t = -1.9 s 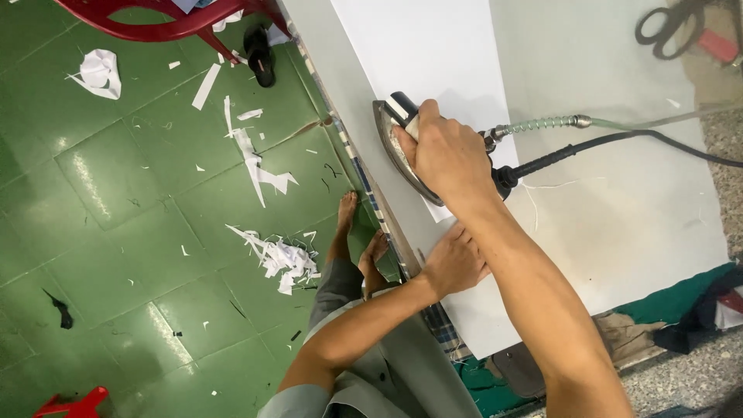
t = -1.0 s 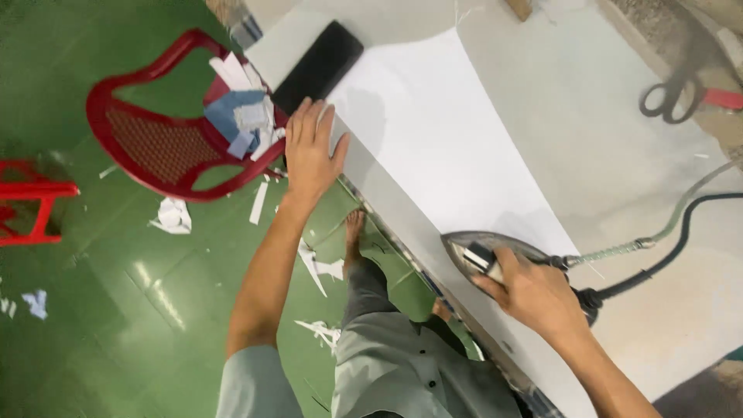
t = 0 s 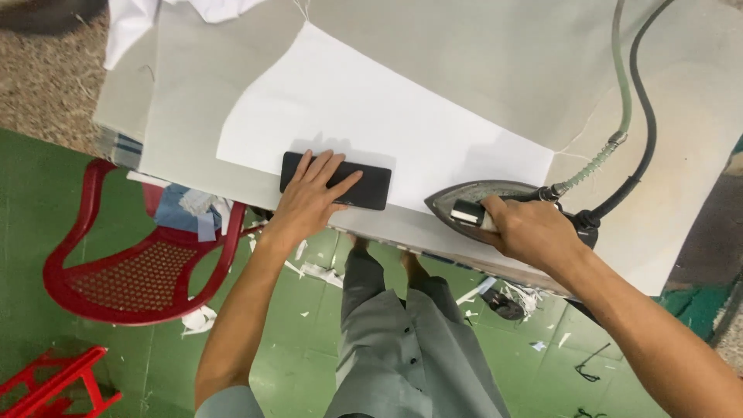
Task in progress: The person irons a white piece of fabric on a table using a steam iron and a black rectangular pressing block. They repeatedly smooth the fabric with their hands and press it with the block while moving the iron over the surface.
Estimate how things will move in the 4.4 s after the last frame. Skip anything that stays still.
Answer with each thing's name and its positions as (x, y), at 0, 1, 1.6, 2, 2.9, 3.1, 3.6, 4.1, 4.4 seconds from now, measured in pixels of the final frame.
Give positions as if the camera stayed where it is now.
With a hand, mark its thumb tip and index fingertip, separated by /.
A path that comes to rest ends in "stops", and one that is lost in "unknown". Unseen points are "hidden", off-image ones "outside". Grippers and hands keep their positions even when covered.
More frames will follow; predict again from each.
steam iron: (505, 216) (655, 175) (660, 155) (663, 154) (663, 154) (663, 154) (662, 157) (655, 157) (646, 172)
black rectangular pressing block: (337, 181) (491, 228) (193, 71) (181, 60) (181, 60) (181, 63) (337, 97) (490, 123) (488, 122)
left hand: (347, 204)/(362, 174) (478, 247)/(506, 230) (214, 93)/(185, 63) (403, 165)/(400, 145) (340, 89)/(337, 64) (212, 69)/(167, 35) (350, 131)/(353, 91) (496, 146)/(518, 120) (463, 185)/(456, 146)
right hand: (482, 238)/(492, 214) (703, 140)/(731, 140) (640, 205)/(714, 157) (466, 168)/(471, 161) (482, 152)/(487, 142) (516, 162)/(523, 152) (648, 181)/(725, 157) (678, 201)/(718, 169) (672, 152)/(676, 137)

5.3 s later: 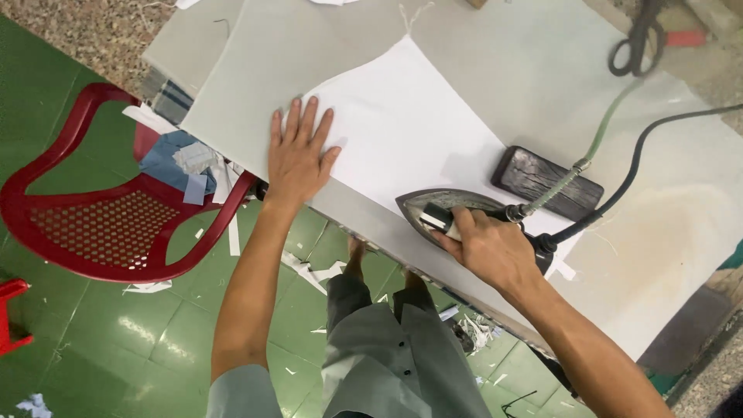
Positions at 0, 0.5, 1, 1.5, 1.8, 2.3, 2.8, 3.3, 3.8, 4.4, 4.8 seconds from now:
steam iron: (467, 226) (376, 187) (433, 216) (496, 252) (516, 265) (536, 282) (554, 300) (603, 332) (637, 323) (603, 306) (504, 243)
black rectangular pressing block: (547, 185) (547, 185) (547, 185) (547, 185) (547, 185) (547, 185) (552, 189) (493, 264) (550, 314) (482, 124) (449, 186)
left hand: (340, 146)/(333, 110) (250, 148)/(236, 110) (387, 303)/(374, 272) (391, 302)/(375, 278) (387, 292)/(367, 267) (533, 213)/(540, 177) (531, 209)/(561, 177) (480, 282)/(503, 258) (529, 329)/(565, 313) (471, 147)/(501, 118) (431, 202)/(466, 194)
right hand: (439, 236)/(457, 214) (334, 206)/(340, 171) (402, 240)/(416, 214) (478, 277)/(491, 253) (496, 290)/(509, 265) (512, 297)/(543, 289) (535, 314)/(560, 302) (603, 350)/(621, 331) (676, 324)/(678, 309) (644, 309)/(661, 297) (536, 222)/(551, 232)

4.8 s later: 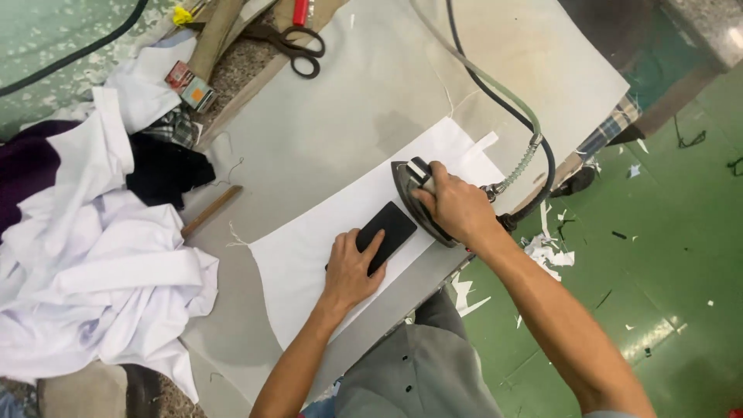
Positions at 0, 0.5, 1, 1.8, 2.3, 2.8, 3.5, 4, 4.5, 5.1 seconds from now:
steam iron: (439, 203) (434, 179) (433, 180) (455, 150) (465, 135) (481, 123) (525, 61) (524, 68) (503, 66) (316, 261)
black rectangular pressing block: (374, 242) (379, 238) (378, 243) (396, 215) (396, 213) (398, 212) (428, 151) (419, 156) (387, 240) (318, 351)
left hand: (383, 261)/(383, 232) (390, 257)/(386, 231) (394, 261)/(387, 231) (411, 227)/(405, 200) (411, 226)/(404, 200) (414, 225)/(408, 196) (449, 161)/(449, 132) (438, 165)/(436, 136) (408, 237)/(393, 220) (340, 346)/(316, 336)
right hand: (418, 194)/(434, 172) (411, 165)/(434, 163) (411, 162)/(433, 158) (432, 127)/(460, 133) (446, 114)/(478, 115) (468, 105)/(496, 100) (532, 51)/(545, 12) (569, 84)/(564, 45) (488, 61)/(484, 30) (312, 288)/(293, 266)

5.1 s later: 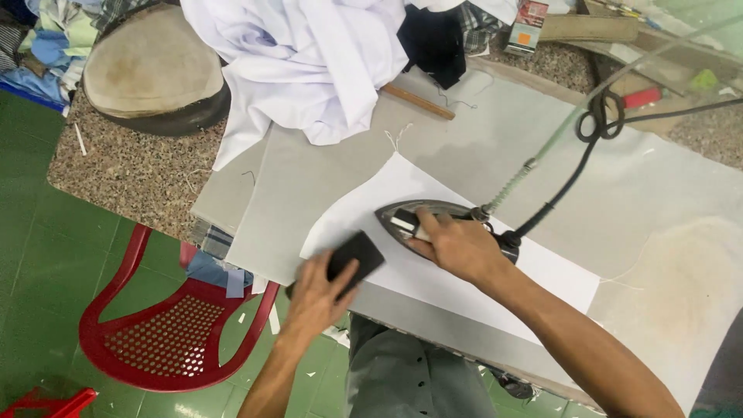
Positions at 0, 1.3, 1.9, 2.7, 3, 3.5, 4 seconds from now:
steam iron: (441, 232) (467, 195) (575, 253) (658, 293) (711, 283) (689, 277) (686, 278)
black rectangular pressing block: (339, 268) (385, 212) (420, 200) (473, 222) (597, 284) (596, 280) (415, 192)
left hand: (354, 287)/(356, 262) (396, 223)/(389, 201) (414, 206)/(404, 181) (454, 236)/(469, 208) (567, 298)/(596, 279) (566, 289)/(596, 276) (405, 201)/(396, 179)
right hand: (415, 241)/(420, 211) (435, 196)/(454, 183) (545, 256)/(559, 244) (634, 285)/(654, 275) (725, 288)/outside (696, 286)/outside (700, 260)/(723, 265)

